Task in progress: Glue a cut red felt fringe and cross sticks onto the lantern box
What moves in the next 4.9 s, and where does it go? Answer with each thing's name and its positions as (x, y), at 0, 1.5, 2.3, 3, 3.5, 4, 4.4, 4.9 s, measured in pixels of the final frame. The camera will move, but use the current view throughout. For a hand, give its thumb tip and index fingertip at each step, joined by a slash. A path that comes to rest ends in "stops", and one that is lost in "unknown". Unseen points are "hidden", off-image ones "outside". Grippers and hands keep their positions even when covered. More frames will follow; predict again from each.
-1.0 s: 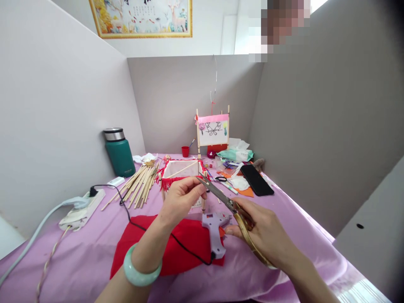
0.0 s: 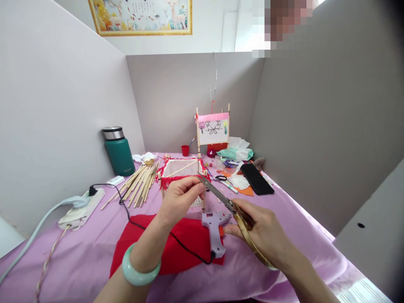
large gold-handled scissors: (237, 213) (237, 215) (236, 217) (235, 214) (235, 213) (234, 213) (234, 214) (247, 202)
right hand: (224, 228)/(227, 209) (224, 229)/(230, 211) (224, 227)/(231, 214) (222, 226)/(231, 214) (221, 224)/(230, 211) (220, 226)/(230, 209) (220, 224)/(230, 215) (242, 206)/(246, 200)

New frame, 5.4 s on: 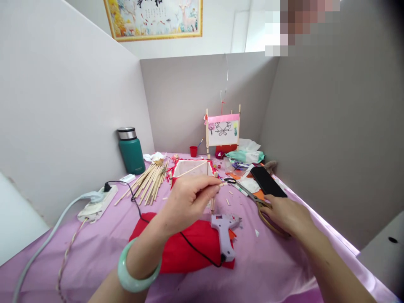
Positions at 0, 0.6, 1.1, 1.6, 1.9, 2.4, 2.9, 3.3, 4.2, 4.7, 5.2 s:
thin wooden stick: (218, 183) (211, 150) (203, 159) (205, 164) (207, 167) (206, 172) (204, 171) (195, 167) (195, 169) (196, 173) (195, 173)
lantern box with red fringe: (194, 174) (194, 174) (194, 174) (194, 174) (194, 174) (194, 174) (194, 174) (192, 186) (194, 189) (198, 195) (198, 195)
left hand: (217, 186)/(225, 183) (214, 152)/(219, 152) (206, 161)/(210, 162) (206, 167)/(210, 167) (207, 169)/(210, 170) (207, 173)/(209, 175) (206, 172)/(210, 174) (190, 151)/(192, 152) (171, 159)/(172, 159) (173, 163)/(174, 163) (171, 165)/(173, 163)
right hand: (262, 203)/(264, 202) (239, 176)/(234, 176) (237, 180)/(236, 188) (231, 181)/(229, 185) (219, 179)/(217, 176) (216, 179)/(214, 178) (211, 175)/(211, 173) (213, 173)/(211, 175) (218, 173)/(216, 173) (220, 176)/(219, 177) (214, 165)/(215, 169)

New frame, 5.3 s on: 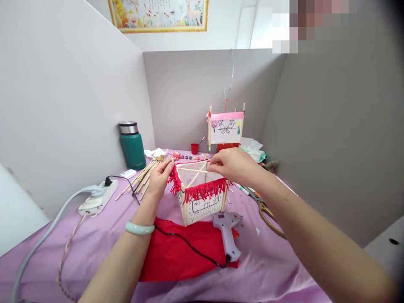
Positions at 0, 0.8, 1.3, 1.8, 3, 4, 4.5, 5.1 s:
thin wooden stick: (198, 170) (197, 171) (197, 171) (197, 171) (204, 173) (209, 173) (209, 174) (219, 176)
left hand: (175, 162)/(175, 159) (174, 164)/(176, 160) (175, 164)/(175, 160) (175, 164)/(175, 161) (205, 176)/(206, 175) (203, 172)/(205, 175) (203, 172)/(207, 175) (219, 175)/(216, 178)
right hand: (211, 168)/(214, 171) (211, 172)/(213, 175) (210, 172)/(211, 176) (210, 174)/(211, 176) (209, 174)/(213, 176) (220, 169)/(228, 177) stops

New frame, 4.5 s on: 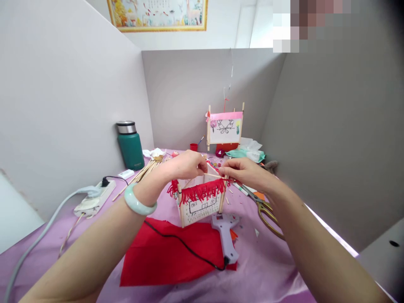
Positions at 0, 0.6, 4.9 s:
thin wooden stick: (207, 174) (218, 176) (203, 172)
left hand: (201, 173)/(205, 175) (218, 176)/(214, 179) unknown

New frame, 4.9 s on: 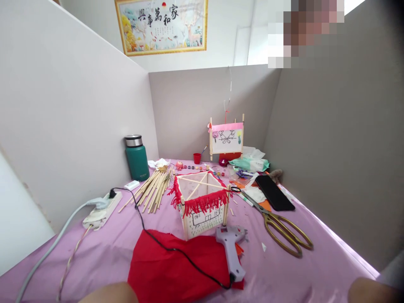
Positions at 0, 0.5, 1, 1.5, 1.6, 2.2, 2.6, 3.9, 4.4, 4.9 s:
large gold-handled scissors: (270, 218) (270, 218) (270, 218) (268, 218) (268, 217) (269, 216) (296, 230) (257, 254) stops
thin wooden stick: (203, 183) (203, 183) (203, 183) (225, 189) (226, 190) (228, 170) (261, 216) (219, 224) (217, 223) (213, 222)

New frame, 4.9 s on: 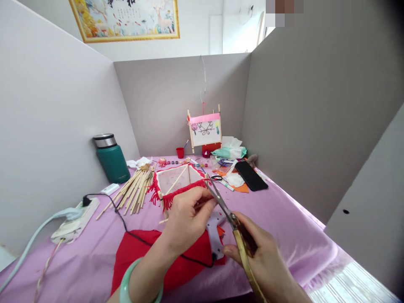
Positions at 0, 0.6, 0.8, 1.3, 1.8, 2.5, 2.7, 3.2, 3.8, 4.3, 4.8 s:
large gold-handled scissors: (236, 230) (242, 223) (241, 222) (237, 222) (242, 223) (239, 222) (238, 222) (240, 224) (234, 224) stops
thin wooden stick: (189, 210) (178, 217) (177, 214) (175, 212) (176, 214) (174, 216) (170, 218) (170, 219) (168, 219) stops
left hand: (215, 200)/(218, 203) (220, 195)/(223, 200) (220, 192)/(223, 198) (217, 191)/(221, 194) (219, 198)/(221, 208) (215, 194)/(218, 202) (214, 195)/(215, 206) (214, 197)/(215, 208) (212, 197)/(215, 204) (214, 200)/(214, 214) (212, 197)/(214, 208)
right hand: (222, 245)/(225, 217) (229, 229)/(229, 224) (227, 225)/(229, 222) (224, 225)/(226, 216) (224, 232)/(227, 220) (223, 224)/(227, 218) (220, 227)/(225, 218) (221, 231)/(224, 221) (221, 226)/(223, 219) (219, 233)/(223, 222) (220, 226)/(224, 220)

